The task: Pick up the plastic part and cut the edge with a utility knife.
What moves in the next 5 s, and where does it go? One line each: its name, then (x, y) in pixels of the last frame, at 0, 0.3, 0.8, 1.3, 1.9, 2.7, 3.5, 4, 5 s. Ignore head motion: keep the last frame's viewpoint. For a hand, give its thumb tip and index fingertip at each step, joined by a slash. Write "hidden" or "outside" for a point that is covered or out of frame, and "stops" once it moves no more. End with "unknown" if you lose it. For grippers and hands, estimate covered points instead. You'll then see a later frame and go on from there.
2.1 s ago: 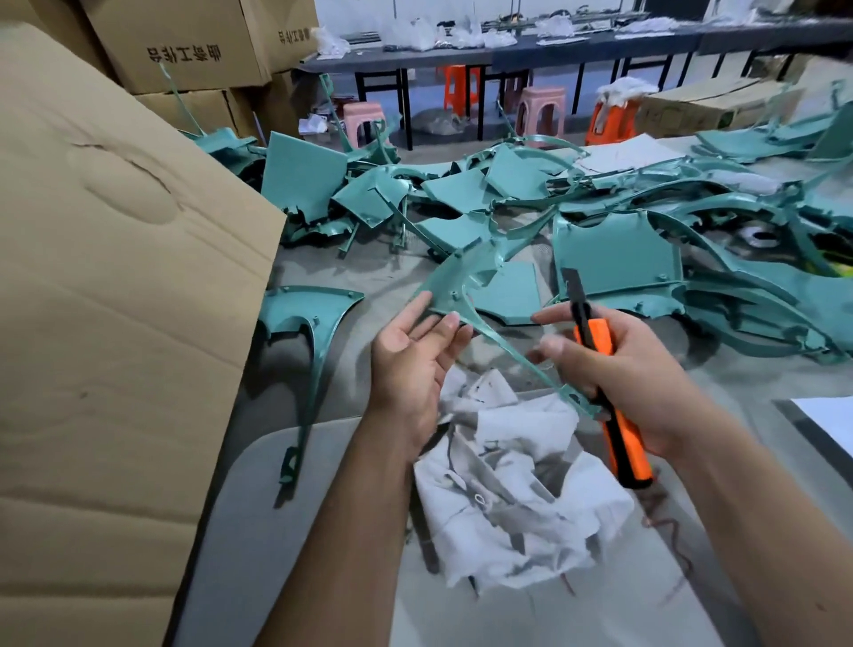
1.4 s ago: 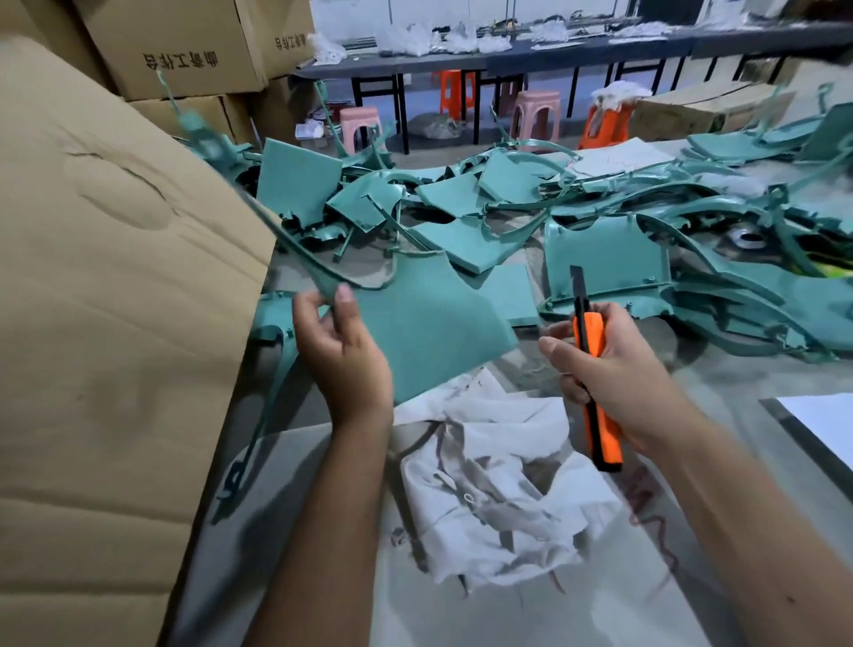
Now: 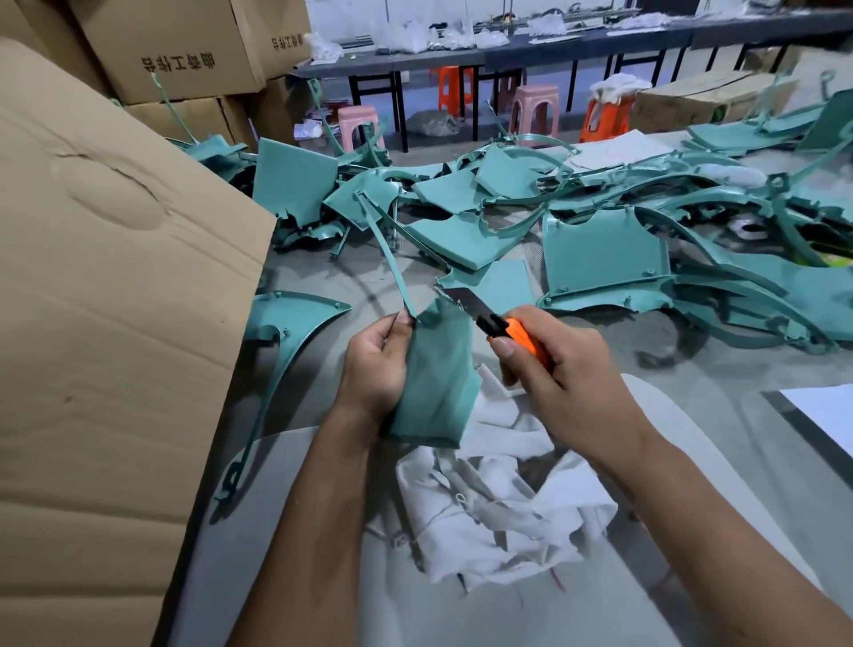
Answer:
teal plastic part with long curved arm: (433, 371) (392, 339) (426, 352) (437, 355) (419, 338) (411, 341) (425, 350) (440, 386) (438, 294)
orange utility knife: (522, 341) (499, 392) (516, 341) (514, 336) (511, 355) (495, 358) (500, 357) (535, 331) (545, 309)
left hand: (403, 315)/(431, 328) (374, 314)/(396, 317) (396, 317)/(417, 335) (401, 317)/(424, 330) (386, 312)/(409, 328) (387, 321)/(410, 332) (402, 321)/(423, 328) (421, 313)/(451, 320) (438, 326)/(442, 306)
right hand: (496, 338)/(505, 356) (467, 393)/(488, 411) (488, 334)/(504, 357) (488, 323)/(502, 354) (480, 351)/(481, 365) (466, 350)/(477, 374) (474, 347)/(483, 370) (509, 318)/(525, 352) (536, 301)/(534, 315)

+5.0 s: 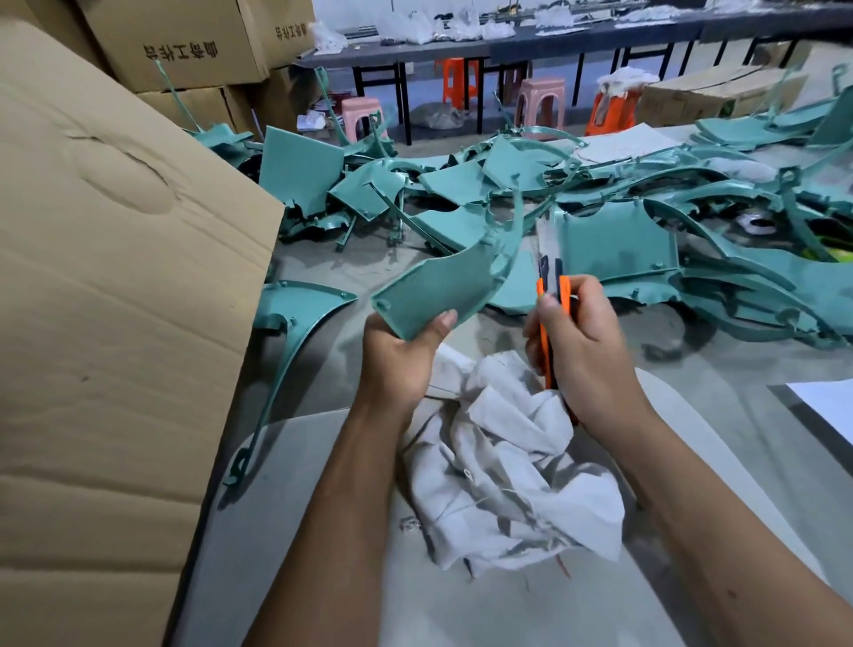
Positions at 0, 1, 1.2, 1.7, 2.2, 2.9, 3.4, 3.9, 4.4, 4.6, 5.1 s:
teal plastic part with long curved arm: (446, 284) (430, 368) (419, 361) (416, 364) (427, 369) (433, 364) (423, 363) (404, 356) (378, 334) (376, 331) (385, 337)
orange utility knife: (553, 300) (528, 348) (528, 346) (526, 349) (533, 339) (532, 354) (542, 347) (555, 341) (563, 342) (563, 337) (539, 352)
left hand: (445, 316)/(450, 296) (399, 362)/(411, 345) (392, 355)/(401, 344) (392, 357)/(403, 337) (393, 360)/(408, 348) (403, 336)/(413, 337) (390, 338)/(401, 341) (361, 338)/(385, 340) (321, 342)/(318, 306) (319, 347)/(312, 308) (333, 341)/(336, 327)
right hand: (545, 291)/(542, 306) (508, 342)/(502, 346) (520, 342)/(505, 329) (520, 350)/(500, 338) (520, 336)/(504, 323) (512, 354)/(514, 346) (525, 345)/(523, 337) (539, 334)/(540, 330) (551, 339)/(549, 326) (547, 331)/(550, 324) (521, 352)/(518, 338)

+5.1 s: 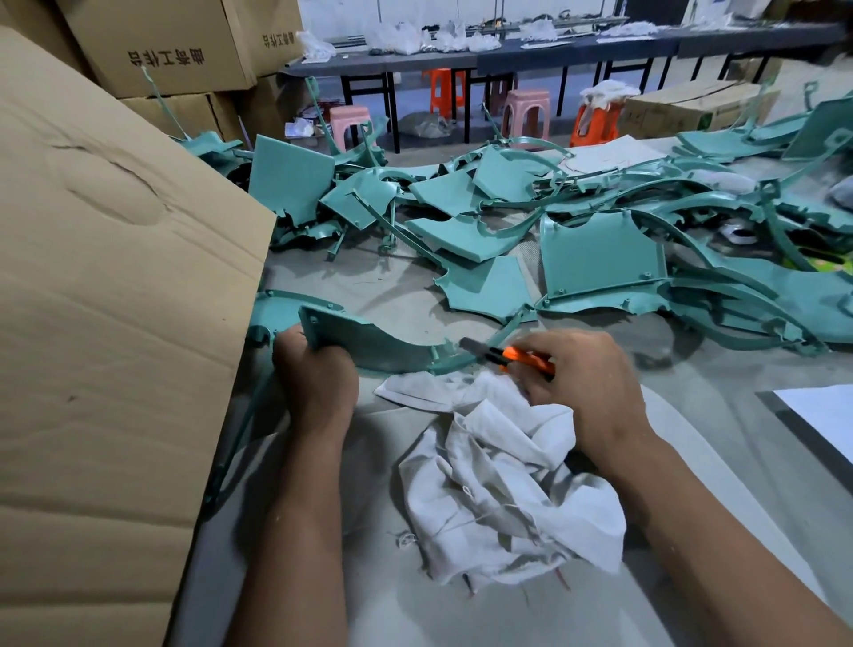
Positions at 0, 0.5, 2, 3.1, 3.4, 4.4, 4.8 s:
teal plastic part with long curved arm: (380, 347) (361, 353) (416, 304) (434, 310) (426, 312) (413, 310) (402, 302)
orange utility knife: (533, 360) (565, 341) (526, 327) (586, 305) (629, 302) (527, 324) (482, 361)
left hand: (326, 351)/(330, 338) (316, 335)/(328, 344) (423, 336)/(433, 315) (427, 338)/(438, 333) (414, 343)/(427, 335) (413, 340)/(418, 333) (405, 334)/(411, 336)
right hand: (515, 361)/(512, 346) (548, 333)/(549, 325) (512, 326)/(511, 308) (568, 292)/(573, 303) (622, 288)/(624, 301) (526, 327)/(511, 301) (480, 366)/(456, 337)

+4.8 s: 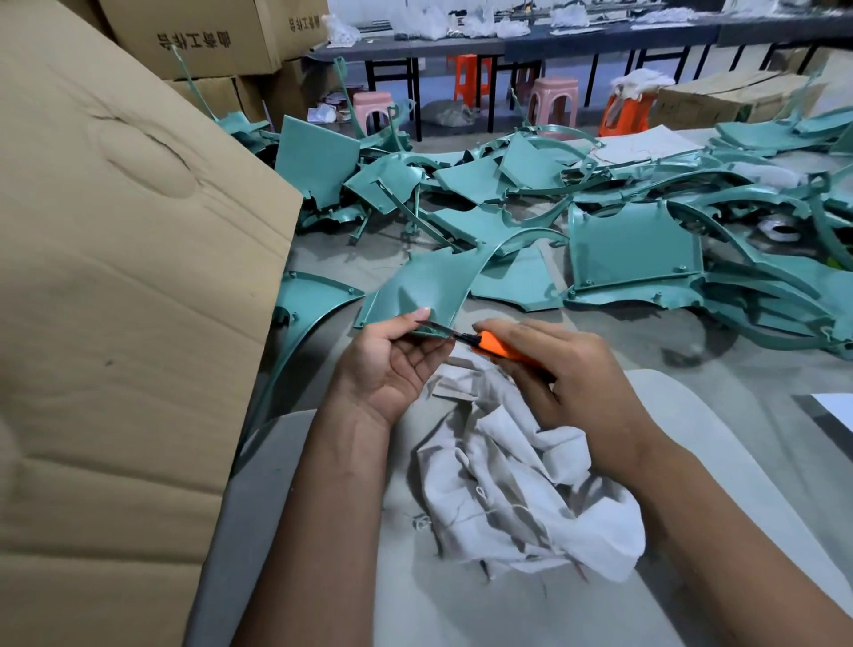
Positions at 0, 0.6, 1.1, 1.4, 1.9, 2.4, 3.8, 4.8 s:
teal plastic part with long curved arm: (426, 287) (472, 255) (482, 246) (430, 242) (488, 259) (479, 263) (497, 304) (457, 280)
orange utility knife: (507, 348) (563, 311) (616, 284) (546, 330) (610, 297) (597, 305) (621, 331) (587, 306)
left hand: (427, 319)/(434, 321) (503, 302)/(497, 285) (464, 300)/(458, 279) (453, 277)/(449, 282) (486, 303)/(490, 309) (467, 308)/(454, 313) (440, 256)/(456, 220) (427, 278)/(413, 279)
right hand: (505, 354)/(481, 324) (523, 308)/(543, 315) (595, 279)/(591, 313) (526, 327)/(534, 350) (589, 291)/(606, 328) (565, 300)/(591, 337) (572, 295)/(587, 332) (559, 302)/(577, 346)

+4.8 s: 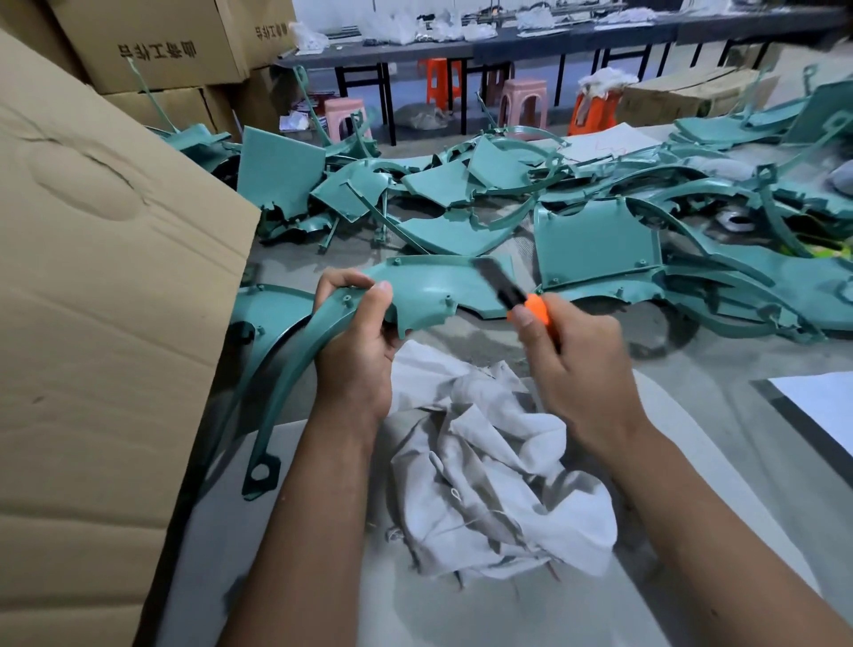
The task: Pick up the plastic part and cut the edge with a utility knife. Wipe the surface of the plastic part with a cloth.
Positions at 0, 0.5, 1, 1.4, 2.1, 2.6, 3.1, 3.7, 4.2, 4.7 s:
teal plastic part with long curved arm: (420, 287) (422, 285) (459, 288) (512, 288) (374, 264) (461, 251) (467, 270) (512, 302) (518, 326) (432, 327)
orange utility knife: (534, 311) (550, 307) (570, 341) (626, 358) stops
crumpled white cloth: (496, 470) (496, 470) (496, 470) (496, 470) (464, 487) (495, 341) (543, 324) (611, 266) (629, 265) (484, 292)
left hand: (390, 286)/(374, 288) (374, 289)/(363, 269) (415, 287)/(431, 271) (468, 297)/(461, 298) (359, 303)/(347, 297) (447, 304)/(427, 295) (465, 325)/(463, 308) (426, 348)/(442, 267) (510, 332)/(512, 289) (464, 329)/(475, 310)
right hand: (520, 304)/(540, 347) (539, 294)/(554, 341) (539, 320)/(573, 306) (544, 296)/(559, 309) (447, 507)/(410, 452) (489, 327)/(486, 316) (555, 295)/(562, 326) (593, 264)/(572, 312) (613, 259)/(576, 312) (499, 317)/(494, 264)

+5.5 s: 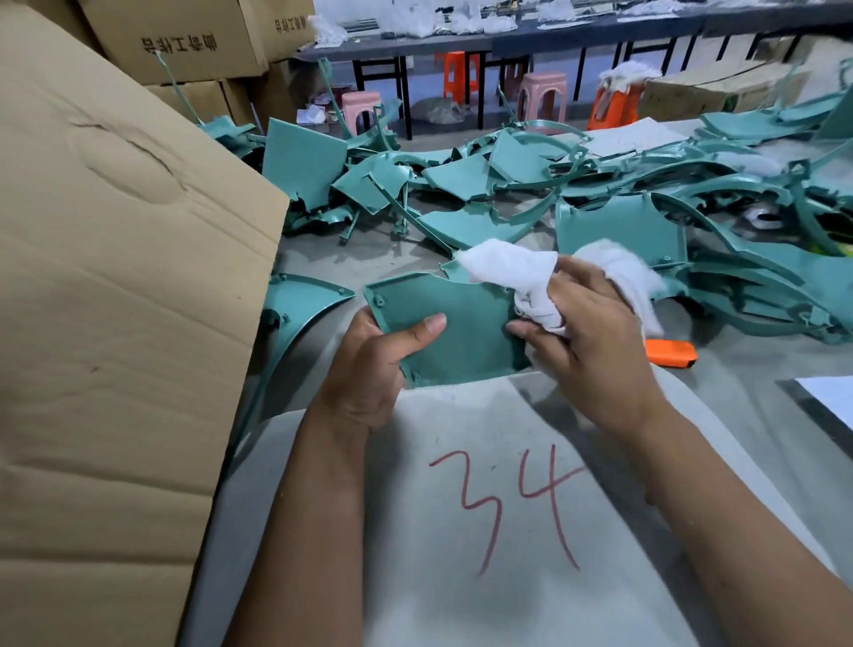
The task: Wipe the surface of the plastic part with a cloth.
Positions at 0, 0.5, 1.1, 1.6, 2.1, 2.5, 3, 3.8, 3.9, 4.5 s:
teal plastic part with long curved arm: (450, 327) (424, 327) (409, 325) (411, 318) (391, 296) (540, 317) (486, 315) (449, 260) (469, 255) (469, 268)
crumpled white cloth: (540, 280) (527, 313) (515, 347) (687, 271) (694, 263) (641, 249) (638, 287) (561, 292) (539, 283) (518, 320)
left hand: (442, 320)/(453, 293) (395, 293)/(389, 276) (372, 279)/(373, 277) (372, 273)/(371, 274) (339, 274)/(380, 269) (500, 348)/(490, 299) (455, 303)/(460, 285) (437, 284)/(424, 262) (488, 299)/(465, 271) (464, 302)/(459, 283)
right hand: (513, 316)/(520, 294) (531, 346)/(525, 360) (502, 356)/(543, 380) (701, 262)/(712, 239) (705, 259)/(710, 242) (614, 259)/(602, 233) (683, 267)/(688, 251) (572, 284)/(560, 260) (566, 281)/(512, 272) (539, 326)/(513, 290)

